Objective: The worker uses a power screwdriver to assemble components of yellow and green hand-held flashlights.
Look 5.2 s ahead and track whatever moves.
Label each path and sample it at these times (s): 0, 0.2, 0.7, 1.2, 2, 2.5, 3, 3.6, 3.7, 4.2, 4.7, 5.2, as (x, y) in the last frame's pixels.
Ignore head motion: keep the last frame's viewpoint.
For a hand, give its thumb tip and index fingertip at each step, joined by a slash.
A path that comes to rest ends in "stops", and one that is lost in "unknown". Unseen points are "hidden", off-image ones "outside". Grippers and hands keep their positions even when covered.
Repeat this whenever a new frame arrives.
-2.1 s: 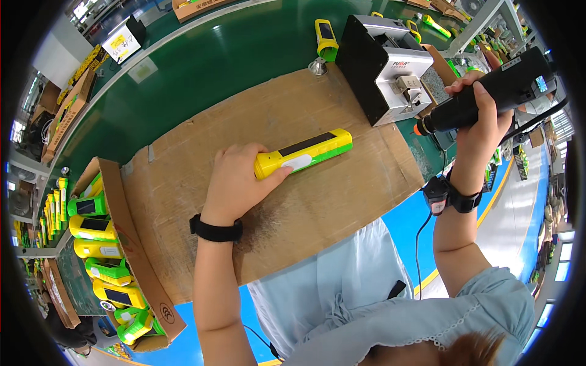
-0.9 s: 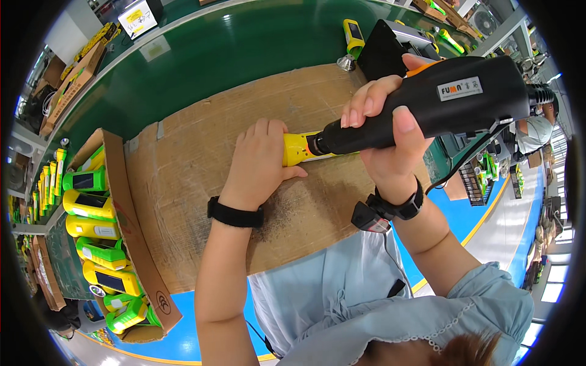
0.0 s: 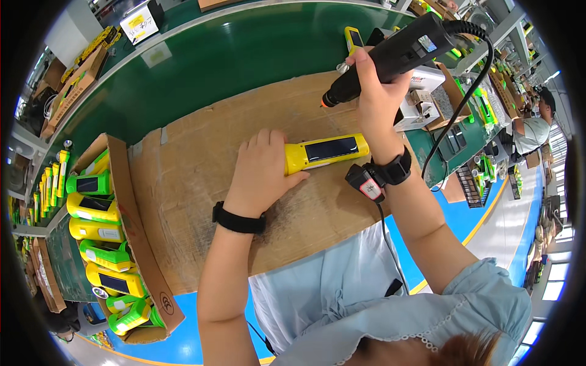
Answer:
black power screwdriver: (392, 58) (454, 86) (495, 88) (472, 79) (475, 125) (443, 109) (442, 108) (433, 104) (450, 113) (487, 87) (496, 149) (480, 163)
yellow and green flashlight: (316, 154) (314, 166) (315, 172) (325, 176) (332, 178) (337, 179) (337, 179) (335, 178) (334, 177) (338, 184) (346, 186) (337, 178)
left hand: (303, 173)/(285, 146) (297, 188)/(283, 163) (300, 197)/(295, 168) (308, 193)/(308, 168) unknown
right hand: (358, 53)/(384, 44) (434, 70)/(445, 63) (480, 70)/(493, 76) (457, 72)/(461, 56) (446, 124)/(460, 90) (404, 123)/(418, 88) (399, 124)/(412, 91) (397, 123)/(408, 87) (419, 121)/(433, 85) (470, 75)/(485, 69) (482, 147)/(493, 113) (452, 159)/(458, 147)

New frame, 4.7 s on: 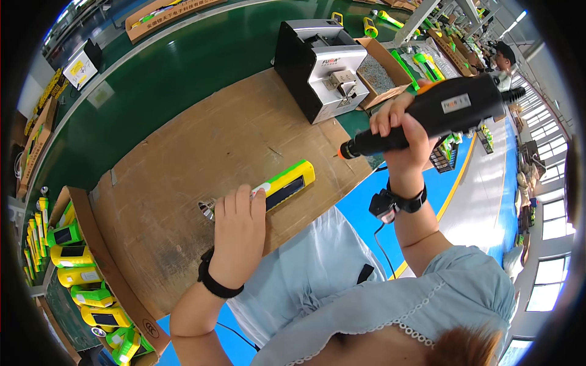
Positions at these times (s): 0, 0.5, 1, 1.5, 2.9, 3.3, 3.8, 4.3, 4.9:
black power screwdriver: (428, 114) (408, 135) (375, 124) (414, 120) (326, 115) (297, 119) (282, 120) (431, 66) (422, 55)
yellow and green flashlight: (277, 189) (267, 184) (266, 184) (266, 184) (267, 196) (268, 194) (265, 193) (268, 187) (270, 188)
left hand: (258, 215)/(259, 190) (254, 203)/(248, 179) (254, 203)/(248, 181) (252, 203)/(246, 181) (263, 208)/(249, 190) (264, 207)/(248, 182) (261, 205)/(244, 184) (259, 207)/(244, 190) (259, 206)/(247, 191)
right hand: (407, 117)/(419, 74) (370, 139)/(377, 124) (325, 141)/(336, 119) (384, 119)/(401, 81) (271, 149)/(282, 89) (245, 163)/(253, 102) (235, 173)/(233, 123) (405, 50)/(429, 39) (395, 43)/(416, 33)

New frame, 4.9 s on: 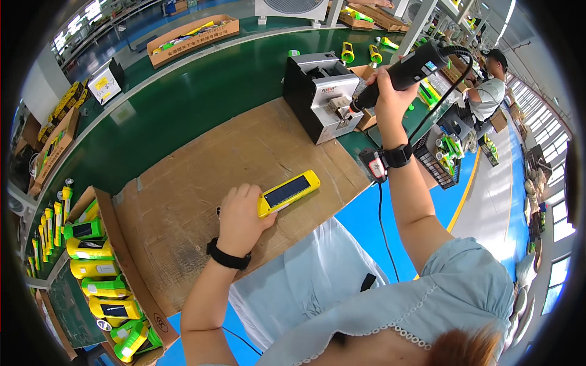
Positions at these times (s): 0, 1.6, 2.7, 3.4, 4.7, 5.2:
black power screwdriver: (401, 76) (398, 73) (361, 135) (329, 155) (343, 157) (314, 159)
yellow and green flashlight: (280, 197) (277, 199) (272, 202) (267, 204) stops
right hand: (378, 69)/(396, 57) (377, 64)/(393, 63) (337, 141)/(335, 133) (299, 165)/(298, 161) (307, 166)/(307, 164) (277, 182)/(290, 148)

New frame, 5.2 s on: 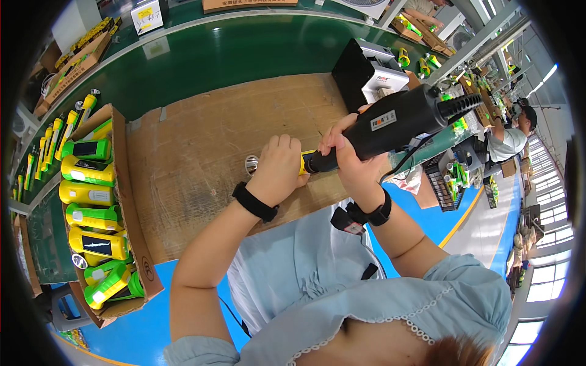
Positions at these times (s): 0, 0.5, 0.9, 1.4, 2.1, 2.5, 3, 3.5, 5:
black power screwdriver: (377, 128) (356, 105) (408, 81) (344, 70) (362, 79) (367, 97) (362, 95) (352, 97) (452, 87)
yellow and green flashlight: (305, 163) (301, 165) (287, 168) (222, 113) (317, 49) stops
yellow and green flashlight: hidden hidden hidden hidden (107, 73) (100, 81) (94, 88) outside (363, 190)
yellow and green flashlight: hidden hidden hidden hidden (72, 118) (72, 118) (72, 121) (146, 6) (200, 177)
left hand: (303, 175)/(297, 154) (289, 177)/(291, 151) (264, 197)/(257, 170) (212, 143)/(201, 132) (294, 56)/(274, 45) (90, 91)/(78, 96) (95, 124)/(80, 125) (180, 27)/(167, 18) (303, 198)/(291, 178)
right hand: (335, 139)/(357, 111) (316, 121)/(342, 92) (375, 82)/(395, 64) (322, 78)/(345, 66) (332, 83)/(346, 78) (326, 94)/(338, 84) (326, 96)/(335, 87) (316, 101)/(325, 93) (440, 75)/(449, 74)

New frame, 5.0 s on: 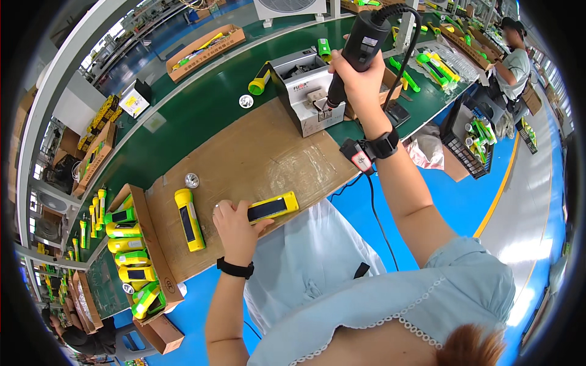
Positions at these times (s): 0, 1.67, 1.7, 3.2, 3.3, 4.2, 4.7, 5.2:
black power screwdriver: (355, 57) (308, 132) (304, 132) (338, 55) (331, 60) (344, 61) (339, 123) (327, 139)
right hand: (330, 55)/(346, 45) (286, 146)/(292, 116) (281, 147)/(287, 117) (317, 54)/(334, 45) (313, 60)/(329, 50) (320, 60)/(341, 48) (319, 125)/(325, 101) (303, 148)/(313, 118)

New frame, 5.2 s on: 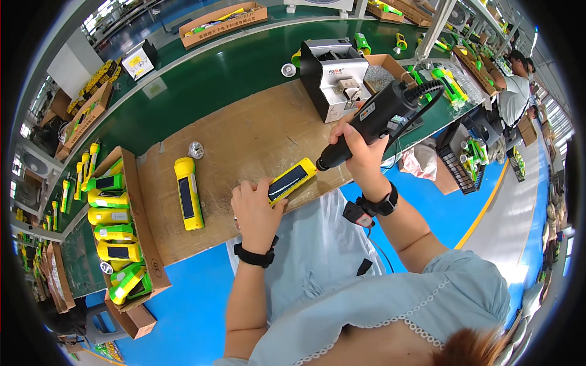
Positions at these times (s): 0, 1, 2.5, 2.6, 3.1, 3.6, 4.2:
black power screwdriver: (368, 124) (401, 67) (353, 105) (338, 110) (316, 115) (295, 117) (385, 77)
yellow and green flashlight: (287, 184) (279, 175) (304, 181) (301, 183) (298, 186) (297, 186) (300, 179)
left hand: (281, 202)/(271, 182) (277, 187)/(264, 177) (295, 197)/(276, 163) stops
right hand: (344, 127)/(356, 101) (379, 57)/(399, 55) (327, 116)/(332, 84) (310, 121)/(315, 90) (289, 130)/(295, 98) (266, 144)/(272, 115) (360, 72)/(375, 60)

